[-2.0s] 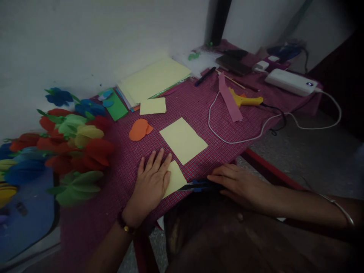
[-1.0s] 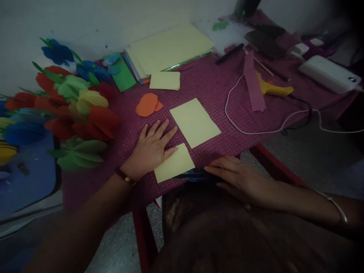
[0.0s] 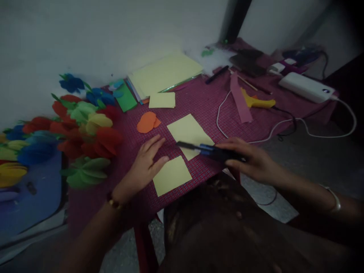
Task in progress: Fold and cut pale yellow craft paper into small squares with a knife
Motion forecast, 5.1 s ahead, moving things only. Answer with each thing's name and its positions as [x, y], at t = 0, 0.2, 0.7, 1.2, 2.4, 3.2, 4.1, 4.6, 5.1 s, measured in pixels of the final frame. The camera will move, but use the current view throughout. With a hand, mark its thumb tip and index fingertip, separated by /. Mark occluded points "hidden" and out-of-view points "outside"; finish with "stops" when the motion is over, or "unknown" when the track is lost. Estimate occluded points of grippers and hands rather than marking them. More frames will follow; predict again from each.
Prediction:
blue and black utility knife: [213, 152] [214, 131] [215, 129] [218, 126] [217, 107] stops
pale yellow paper piece: [172, 176] [173, 173] [167, 169] [173, 95] [168, 99] stops
pale yellow paper piece: [191, 135] [191, 135] [191, 135] [191, 135] [184, 161] [182, 159] stops
left hand: [167, 158]/[165, 141] [163, 174]/[161, 153] [161, 171]/[158, 169] [175, 110]/[169, 100] [187, 167]/[179, 177] [176, 172]/[178, 157] [196, 190]/[193, 171] [191, 189]/[191, 172] [192, 187]/[192, 170]
right hand: [225, 163]/[214, 148] [225, 141]/[216, 129] [228, 136]/[219, 125] [231, 134]/[224, 122] [212, 166]/[205, 162] [196, 152]/[192, 156] [194, 152]/[192, 154] stops

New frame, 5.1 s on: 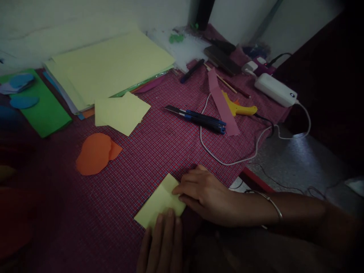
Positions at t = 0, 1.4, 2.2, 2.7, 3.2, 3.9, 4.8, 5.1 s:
blue and black utility knife: [198, 119] [198, 119] [198, 119] [198, 119] [198, 119] [193, 126] [213, 174] [211, 180]
pale yellow paper piece: [160, 202] [163, 212] [163, 212] [166, 215] [171, 216] [172, 213] stops
left hand: [183, 247]/[179, 220] [190, 242]/[182, 217] [186, 241]/[180, 217] [178, 249]/[172, 231] [185, 235]/[183, 215] [167, 223]/[146, 198] [167, 223]/[156, 220] [169, 224]/[158, 216]
right hand: [179, 197]/[175, 196] [180, 198]/[176, 197] [182, 200]/[174, 195] [205, 235]/[185, 207] [206, 225]/[191, 200] [204, 135]/[191, 122] [227, 177]/[212, 171] [224, 182]/[208, 178]

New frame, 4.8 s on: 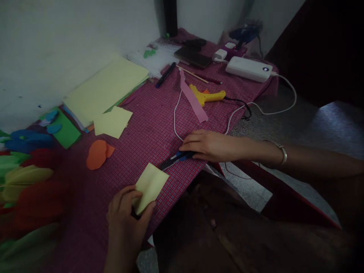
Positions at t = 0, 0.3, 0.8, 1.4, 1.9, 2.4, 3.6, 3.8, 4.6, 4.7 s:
blue and black utility knife: [182, 156] [180, 161] [175, 151] [181, 153] [180, 158] [180, 164] [185, 169] [184, 172] [182, 182] [182, 182]
pale yellow paper piece: [150, 187] [149, 187] [151, 187] [152, 186] [152, 186] [154, 182] [158, 183] [158, 185] [151, 189] [152, 190]
left hand: [150, 198]/[141, 196] [151, 199]/[142, 193] [150, 200]/[143, 191] [151, 199]/[144, 190] [152, 199]/[143, 189] [151, 199]/[158, 180] [170, 201]/[165, 174] [172, 202]/[160, 171] [148, 182]/[143, 161] [149, 181]/[143, 160]
right hand: [192, 157]/[179, 154] [189, 161]/[176, 160] [186, 148]/[174, 145] [192, 151]/[180, 149] [191, 155]/[179, 154] [189, 162]/[177, 161] [198, 170]/[184, 164] [194, 172]/[180, 167] [194, 183]/[178, 178] [192, 183]/[177, 177]

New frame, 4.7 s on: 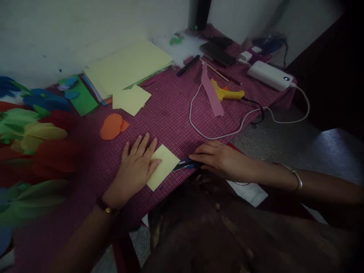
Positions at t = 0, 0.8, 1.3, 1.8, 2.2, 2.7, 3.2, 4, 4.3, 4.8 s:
blue and black utility knife: [191, 165] [181, 175] [185, 157] [169, 121] [178, 122] stops
pale yellow paper piece: [161, 167] [161, 167] [160, 169] [157, 167] [151, 151] [127, 98] hidden hidden hidden hidden
stack of small pale yellow paper squares: [119, 100] [119, 100] [119, 100] [119, 100] [119, 100] [137, 103] [131, 111] [140, 97] [143, 100] [141, 97]
left hand: [158, 159]/[156, 139] [160, 159]/[156, 139] [147, 155]/[147, 137] [152, 178]/[146, 157] [140, 156]/[145, 148] [123, 100]/[107, 87] [129, 97]/[128, 97] [130, 96]/[126, 90] [138, 95]/[115, 81] [135, 88]/[134, 88]
right hand: [201, 166]/[187, 159] [190, 179]/[177, 170] [197, 160]/[181, 151] [177, 126]/[169, 120] [171, 108]/[163, 102] [147, 92]/[144, 94] [142, 95]/[139, 91] [153, 88]/[147, 80] [156, 91]/[148, 77] [151, 89]/[146, 84]

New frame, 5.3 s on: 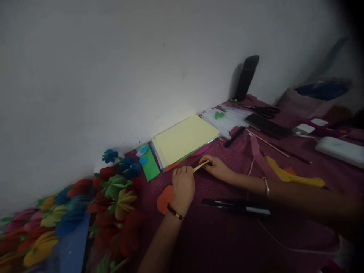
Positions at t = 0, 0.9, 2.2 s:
stack of small pale yellow paper squares: [199, 167] [197, 171] [150, 180]
left hand: [191, 172]/[195, 170] [182, 185]/[181, 178] [180, 161]/[172, 151]
right hand: [203, 166]/[201, 164] [196, 174]/[194, 174] [217, 132]/[213, 128]

